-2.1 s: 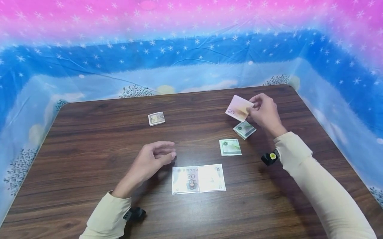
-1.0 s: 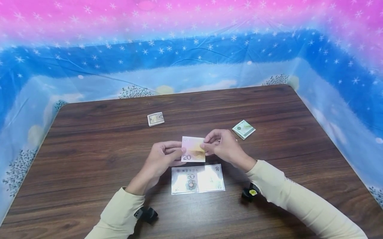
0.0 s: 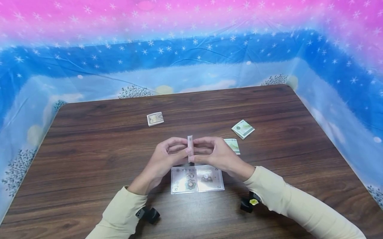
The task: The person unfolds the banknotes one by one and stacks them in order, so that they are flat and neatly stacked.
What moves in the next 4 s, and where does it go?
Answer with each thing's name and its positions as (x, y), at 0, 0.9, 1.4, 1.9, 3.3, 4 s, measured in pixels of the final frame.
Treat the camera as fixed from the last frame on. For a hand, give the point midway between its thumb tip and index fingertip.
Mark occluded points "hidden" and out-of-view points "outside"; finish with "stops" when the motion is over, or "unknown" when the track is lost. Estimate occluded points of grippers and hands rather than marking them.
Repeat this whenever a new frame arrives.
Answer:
pink 20 banknote: (191, 148) (195, 152) (198, 167) (197, 177) (196, 181) (196, 181)
left hand: (187, 145) (173, 149) (177, 160) (177, 169) (172, 158) (171, 157)
right hand: (187, 149) (203, 148) (207, 158) (206, 168) (239, 126) (245, 122)

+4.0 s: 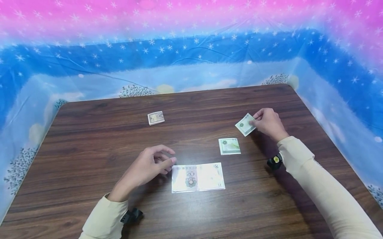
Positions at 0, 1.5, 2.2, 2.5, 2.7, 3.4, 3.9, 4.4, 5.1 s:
green 2 banknote: (246, 124) (194, 149) (192, 149) (194, 151) (197, 153) (198, 167) (197, 176) stops
left hand: (172, 156) (184, 147) (186, 146) (181, 146) (178, 147) (178, 160) (178, 169) (177, 166) (175, 160)
right hand: (246, 121) (197, 148) (190, 152) (199, 151) (202, 151) (207, 159) (206, 167) (210, 157) (227, 143)

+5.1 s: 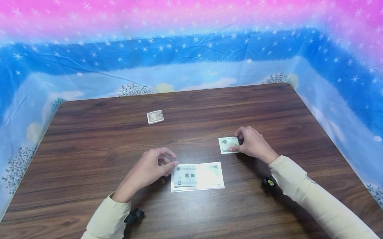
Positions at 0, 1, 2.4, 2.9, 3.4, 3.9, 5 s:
green 2 banknote: (229, 145) (216, 145) (194, 149) (194, 153) (199, 156) (199, 171) (197, 174)
left hand: (174, 160) (180, 151) (190, 148) (185, 147) (178, 150) (181, 164) (160, 134)
right hand: (227, 142) (217, 138) (189, 154) (197, 151) (204, 150) (206, 161) (204, 148)

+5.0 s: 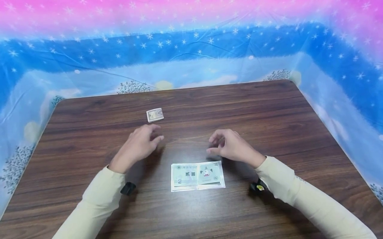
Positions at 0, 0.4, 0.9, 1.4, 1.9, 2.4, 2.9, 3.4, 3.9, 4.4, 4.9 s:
small brown banknote: (154, 115) (156, 115) (171, 120) (180, 125) (190, 129) (193, 128) (189, 129) (189, 127) (190, 132) (194, 139) (196, 164)
left hand: (160, 132) (154, 119) (168, 125) unknown
right hand: (204, 147) (201, 130) (195, 123) (191, 124) (193, 124) (195, 124) (191, 125) (185, 131) (193, 129) (198, 134) (203, 156)

